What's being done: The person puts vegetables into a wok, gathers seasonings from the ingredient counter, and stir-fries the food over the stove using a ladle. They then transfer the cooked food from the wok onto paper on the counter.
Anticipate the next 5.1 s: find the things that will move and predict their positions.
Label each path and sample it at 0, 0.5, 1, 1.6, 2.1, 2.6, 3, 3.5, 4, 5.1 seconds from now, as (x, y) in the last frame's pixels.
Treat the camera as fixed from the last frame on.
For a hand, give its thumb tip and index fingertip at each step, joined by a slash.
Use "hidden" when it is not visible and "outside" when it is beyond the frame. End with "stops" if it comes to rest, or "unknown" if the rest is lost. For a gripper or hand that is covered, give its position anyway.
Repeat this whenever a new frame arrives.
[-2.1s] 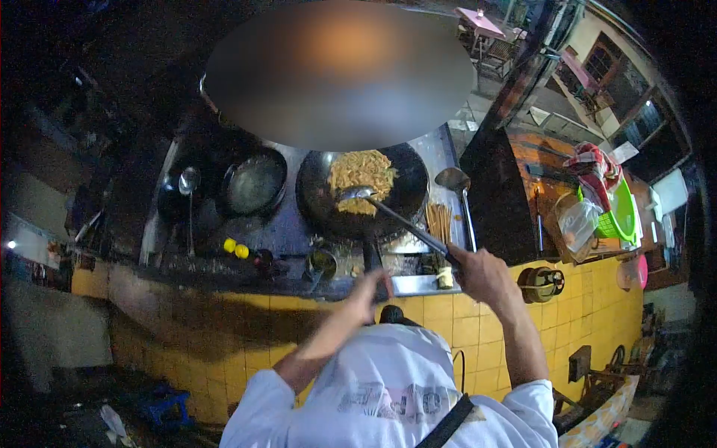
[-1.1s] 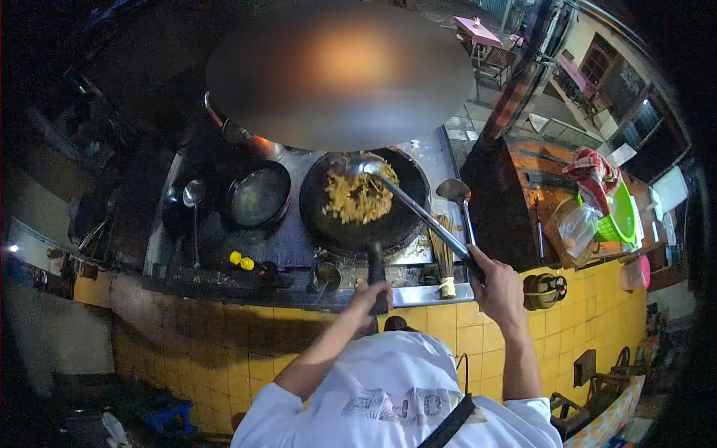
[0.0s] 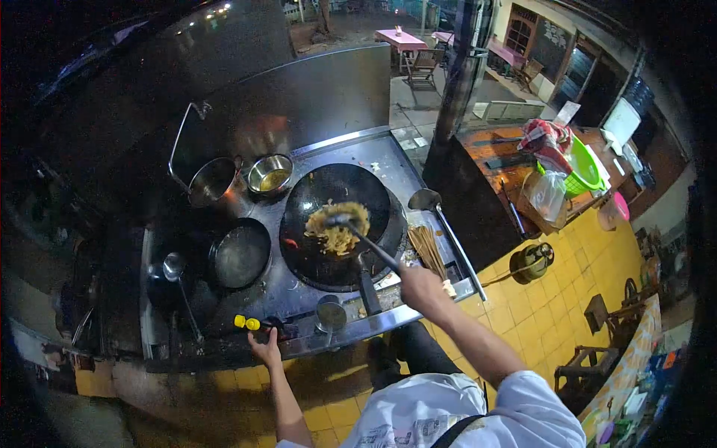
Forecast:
black wok with long handle: (337, 213) (337, 213) (337, 213) (346, 241) (353, 237) (335, 216) stops
long steel ladle with dark grip: (374, 248) (366, 227) (356, 228) (385, 256) (400, 254) (374, 214) (391, 217) (374, 243) (371, 227) (406, 215)
dark sauce bottle with yellow flip cap: (272, 328) (272, 327) (272, 328) (272, 328) (272, 328) (272, 328) (272, 328) (274, 328) (271, 269) (285, 303)
stir-fried noodles with vegetables: (337, 226) (334, 217) (329, 217) (339, 250) (356, 237) (332, 223) (330, 222) (329, 229) (345, 216) (353, 200)
left hand: (271, 329)/(250, 331) (274, 319)/(268, 325) (366, 317)/(361, 316) (395, 280)/(395, 289) (404, 306)/(398, 307) (381, 295)/(380, 297) (321, 324)/(304, 325) (272, 314)/(258, 319) (296, 254)/(290, 249) (289, 292)/(284, 298)
right hand: (407, 280)/(403, 272) (396, 264)/(400, 260) (397, 258)/(400, 256) (454, 277)/(444, 263) (461, 274)/(448, 265) (440, 266)/(428, 240) (421, 273)/(423, 253) (418, 272)/(411, 261) (413, 262)/(408, 253) (439, 235)/(443, 237)

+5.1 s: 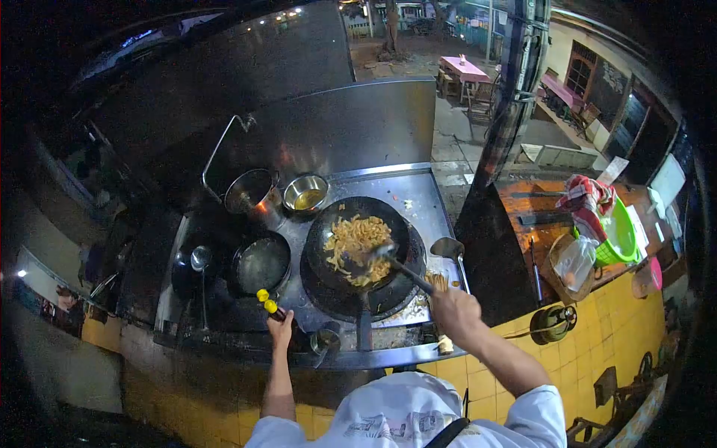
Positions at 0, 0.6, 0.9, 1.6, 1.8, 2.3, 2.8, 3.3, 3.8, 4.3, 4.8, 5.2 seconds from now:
black wok with long handle: (357, 245) (359, 246) (364, 276) (373, 277) (370, 273) (370, 258) (395, 269) hidden hidden hidden hidden hidden
long steel ladle with dark grip: (406, 270) (378, 275) (403, 295) (399, 297) (398, 305) (382, 267) (405, 304) stops
dark sauce bottle with yellow flip cap: (283, 321) (290, 340) stops
stir-fried noodles with vegetables: (357, 246) (357, 247) (366, 281) (365, 272) (363, 265) (357, 253) stops
left hand: (291, 312)/(286, 316) (368, 329)/(369, 335) (395, 322)/(391, 333) (379, 349)/(378, 358) (367, 331)/(365, 339) (372, 325)/(371, 332) (385, 342)/(381, 335) unknown
right hand: (433, 297)/(439, 299) (416, 314)/(413, 300) (455, 327)/(446, 321) (436, 338)/(439, 333) (438, 341)/(431, 330) (413, 332)/(413, 309) (469, 391)/(476, 375) outside outside (563, 433)/(560, 434) (609, 411)/(609, 410) (641, 361)/(639, 361)

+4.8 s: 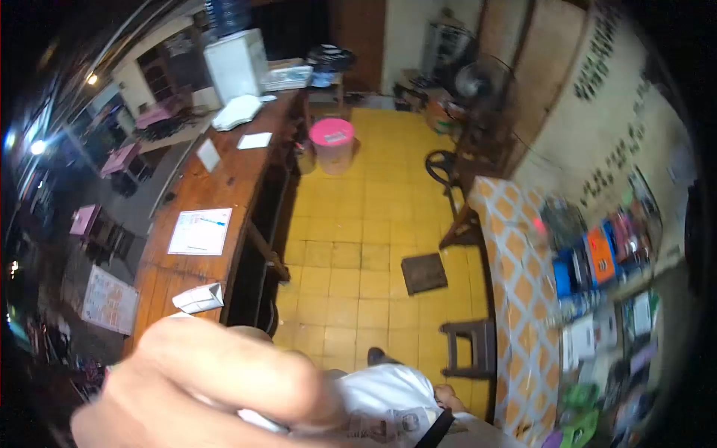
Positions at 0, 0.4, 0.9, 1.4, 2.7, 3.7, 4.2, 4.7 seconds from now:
white food wrapping paper: (237, 111) (237, 111) (237, 111) (233, 111) (168, 147) (204, 204) stops
right hand: (434, 388)/(431, 390) (403, 286)/(401, 289) (317, 186)/(317, 185) (237, 115)/(238, 112) (194, 143)/(190, 146) (202, 412)/(193, 421) outside outside

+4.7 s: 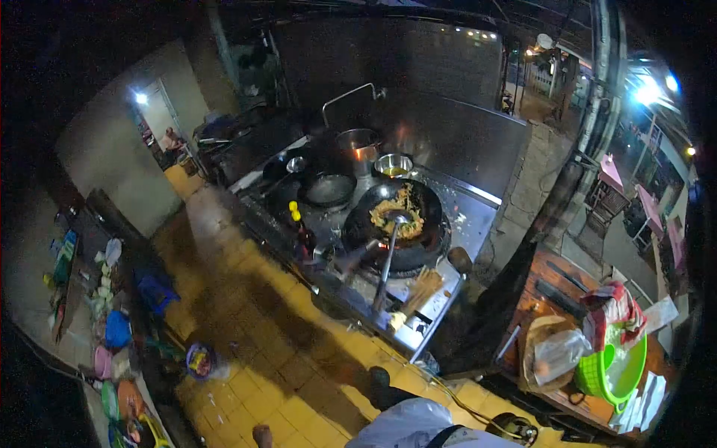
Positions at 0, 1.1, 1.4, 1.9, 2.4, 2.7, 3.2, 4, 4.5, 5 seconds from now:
black wok with long handle: (394, 215) (400, 214) (391, 225) (459, 352) outside outside hidden hidden hidden hidden
long steel ladle with dark grip: (389, 258) (391, 220) (388, 256) (413, 417) outside hidden hidden hidden hidden hidden
stir-fried noodles with vegetables: (397, 216) (397, 217) (391, 222) (458, 355) outside outside hidden hidden hidden hidden
left hand: (260, 408)/(260, 405) (363, 259)/(361, 264) (334, 266)/(330, 267) (328, 385)/(330, 380) outside outside outside unknown
right hand: (458, 439)/(461, 436) (382, 252)/(395, 245) (372, 300)/(386, 292) outside outside unknown

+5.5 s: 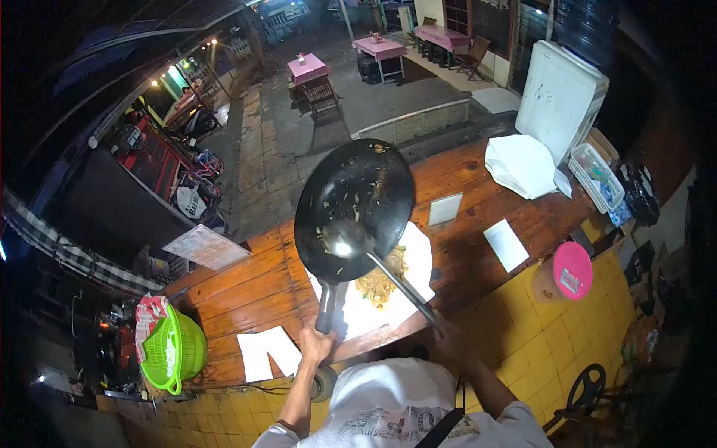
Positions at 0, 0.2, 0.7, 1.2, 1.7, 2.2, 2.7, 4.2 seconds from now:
black wok with long handle: (354, 211) (344, 214) (344, 218) (353, 224) (350, 239) (209, 345) (157, 447) (111, 375)
long steel ladle with dark grip: (389, 273) (416, 274) (433, 282) (438, 286) (427, 281) (423, 350) (169, 416) (97, 369)
left hand: (332, 332)/(327, 323) (327, 333)/(321, 324) (337, 342)/(332, 333) (337, 351)/(328, 343) (334, 364)/(326, 356) (271, 446)/(264, 442) outside (129, 412)/(130, 412)
right hand: (436, 332)/(438, 312) (451, 336)/(453, 316) (471, 343)/(471, 324) (473, 347)/(474, 331) (458, 345)/(461, 327) (422, 414)/(433, 401) outside (108, 386)/(107, 379)

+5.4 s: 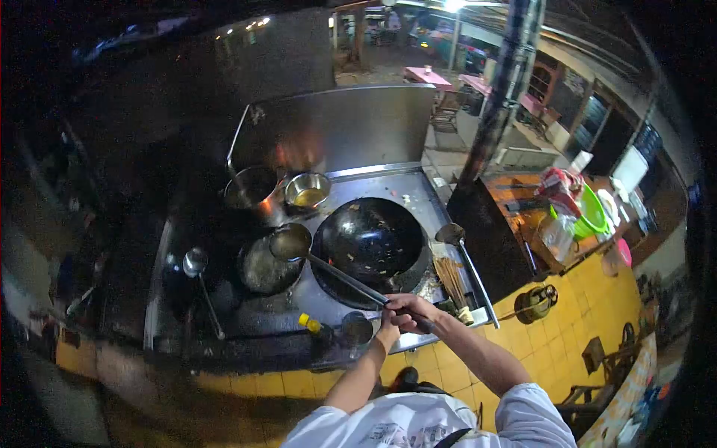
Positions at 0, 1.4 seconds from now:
left hand: (392, 308)/(396, 311) (530, 350)/(528, 353)
right hand: (390, 306)/(386, 306) (567, 439)/(571, 439)

